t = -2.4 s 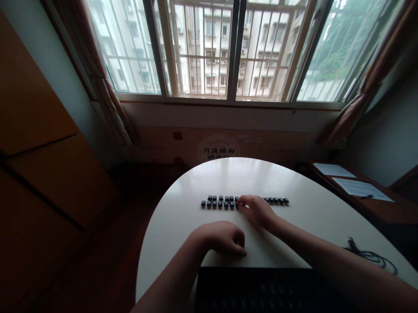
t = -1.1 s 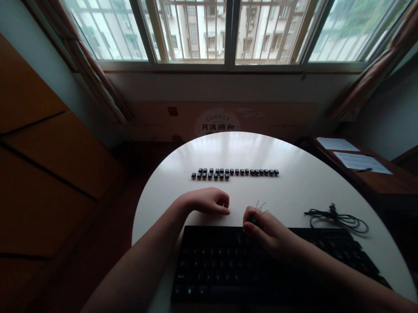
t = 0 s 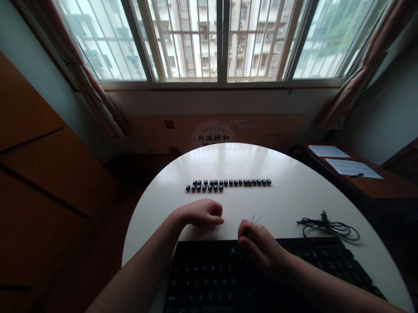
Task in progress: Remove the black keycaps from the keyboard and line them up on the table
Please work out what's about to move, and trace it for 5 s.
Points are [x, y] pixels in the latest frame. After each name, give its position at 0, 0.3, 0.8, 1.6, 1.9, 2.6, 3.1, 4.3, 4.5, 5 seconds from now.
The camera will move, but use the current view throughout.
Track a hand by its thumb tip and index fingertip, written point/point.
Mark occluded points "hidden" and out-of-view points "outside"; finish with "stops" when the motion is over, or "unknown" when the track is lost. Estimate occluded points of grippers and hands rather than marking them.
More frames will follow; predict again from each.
wire keycap puller: [249, 233] [250, 219] [252, 219] [254, 226] [255, 227] [254, 229] hidden hidden hidden hidden
black keycap: [240, 250] [229, 221] [228, 214] [233, 217] [235, 219] [235, 220] [236, 206] [226, 189] stops
left hand: [223, 224]/[217, 223] [232, 213]/[223, 223] [234, 211]/[227, 222] [238, 217]/[233, 226] [238, 214]/[233, 229] [223, 227]/[216, 231] [221, 230]/[214, 232] [220, 226]/[215, 227] [219, 227]/[215, 228] [219, 230]/[216, 230]
right hand: [238, 239]/[242, 245] [241, 220]/[240, 221] [245, 216]/[241, 217] [237, 227]/[234, 216] [237, 224]/[236, 219] [239, 224]/[237, 220] [238, 209]/[236, 206] [228, 192]/[225, 187] [227, 191]/[224, 187] [227, 187]/[226, 185]

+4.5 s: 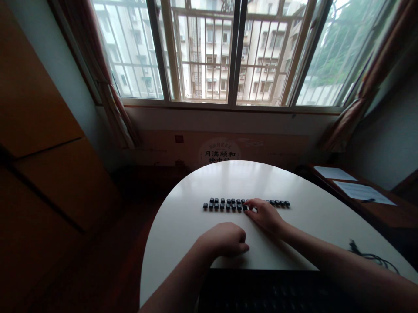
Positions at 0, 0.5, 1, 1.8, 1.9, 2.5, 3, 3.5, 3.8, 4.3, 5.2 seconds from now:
wire keycap puller: hidden hidden [312, 242] [299, 268] [296, 269] [295, 278] [293, 278] [298, 273] [301, 261] [296, 263] [306, 267]
left hand: [247, 250]/[241, 251] [247, 254]/[242, 254] [247, 252]/[242, 251] [250, 252]/[244, 251] [250, 252]/[244, 252] [250, 251]/[243, 251] [250, 251]/[243, 251] [252, 249]/[243, 250] [261, 240]/[246, 249] [273, 246]/[263, 252] [283, 255]/[277, 259]
right hand: [248, 210]/[244, 205] [250, 206]/[247, 204] [310, 220]/[292, 240] [288, 284]/[291, 285] [285, 284]/[289, 284] [286, 298]/[289, 296] [283, 294]/[286, 292] [289, 278]/[292, 281] [290, 263]/[292, 266] [289, 267]/[285, 268] [285, 255]/[277, 250]

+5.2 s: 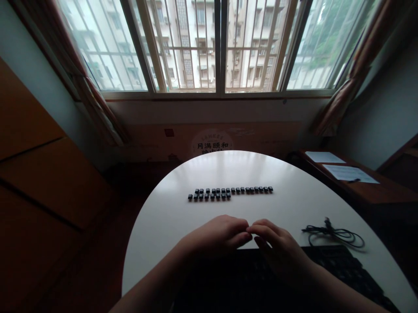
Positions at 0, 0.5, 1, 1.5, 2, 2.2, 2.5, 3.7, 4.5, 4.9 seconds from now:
wire keycap puller: [272, 248] [272, 248] hidden hidden hidden hidden hidden [272, 230] [280, 250] [280, 252]
black keycap: [250, 232] [250, 232] [249, 232] [247, 231] [237, 209] [236, 200] [234, 197] stops
left hand: [252, 239]/[249, 243] [251, 236]/[248, 242] [234, 231]/[227, 232] [234, 228]/[230, 228] [234, 227]/[229, 229] [234, 227]/[228, 230] [234, 227]/[228, 231] [234, 225]/[229, 228] stops
right hand: [256, 239]/[247, 235] [253, 240]/[248, 234] [252, 236]/[247, 229] [255, 233]/[250, 232] [242, 212]/[242, 212] [240, 203]/[239, 202] [237, 198]/[238, 198] [270, 232]/[263, 230] [269, 255]/[271, 264] [267, 256]/[271, 268]

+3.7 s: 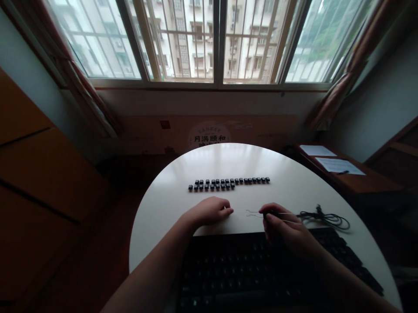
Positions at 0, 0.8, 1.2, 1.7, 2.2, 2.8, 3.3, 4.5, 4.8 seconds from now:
wire keycap puller: [269, 215] [275, 232] [276, 233] [275, 234] [271, 236] [273, 237] [276, 231] [284, 239] hidden
left hand: [233, 212]/[228, 215] [232, 213]/[229, 215] [232, 213]/[229, 215] [231, 213]/[229, 214] [232, 213]/[229, 214] [232, 214]/[229, 214] [233, 213]/[229, 215] [249, 229]/[247, 228] [254, 236]/[252, 235]
right hand: [267, 217]/[261, 215] [265, 236]/[267, 244] [264, 238]/[268, 247] [263, 236]/[267, 246] [262, 238]/[267, 249] [263, 237]/[268, 249] [268, 226]/[271, 237] [270, 227]/[257, 222] [260, 238]/[251, 229]

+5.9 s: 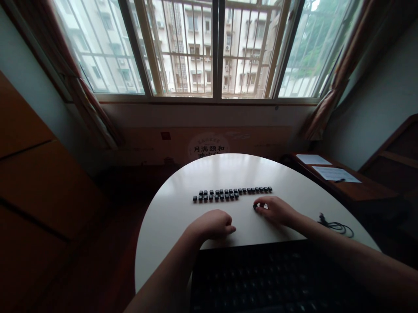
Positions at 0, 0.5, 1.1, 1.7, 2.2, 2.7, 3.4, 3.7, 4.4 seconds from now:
wire keycap puller: hidden hidden hidden [304, 229] [293, 246] [290, 251] [299, 246] [292, 261] [298, 261]
black keycap: [255, 206] [247, 199] [243, 196] stops
left hand: [236, 231]/[227, 234] [235, 231]/[227, 234] [235, 232]/[228, 234] [237, 229]/[228, 233] [238, 228]/[227, 233] [238, 228]/[228, 233] [241, 227]/[229, 233] [267, 244]/[260, 238] [263, 242]/[259, 247]
right hand: [258, 208]/[254, 206] [249, 201]/[247, 200] [247, 197]/[245, 197] [298, 232]/[290, 225] [285, 250]/[282, 254] [281, 251]/[278, 257] [290, 241]/[288, 246] [284, 261]/[279, 266] [288, 257]/[281, 259]

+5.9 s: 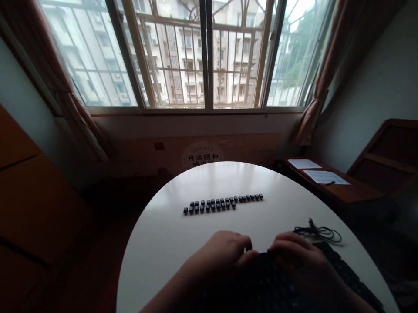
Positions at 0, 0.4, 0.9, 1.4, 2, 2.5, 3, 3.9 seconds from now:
black keycap: [270, 251] [246, 199] [241, 208] [240, 205] [239, 205] [240, 205] hidden hidden
left hand: [257, 258]/[250, 259] [239, 257]/[230, 258] [236, 259]/[229, 261] stops
right hand: [277, 257]/[271, 254] [247, 203]/[245, 202] [243, 210]/[239, 205] [243, 206]/[239, 204] [242, 205]/[238, 203] [242, 208]/[234, 201] stops

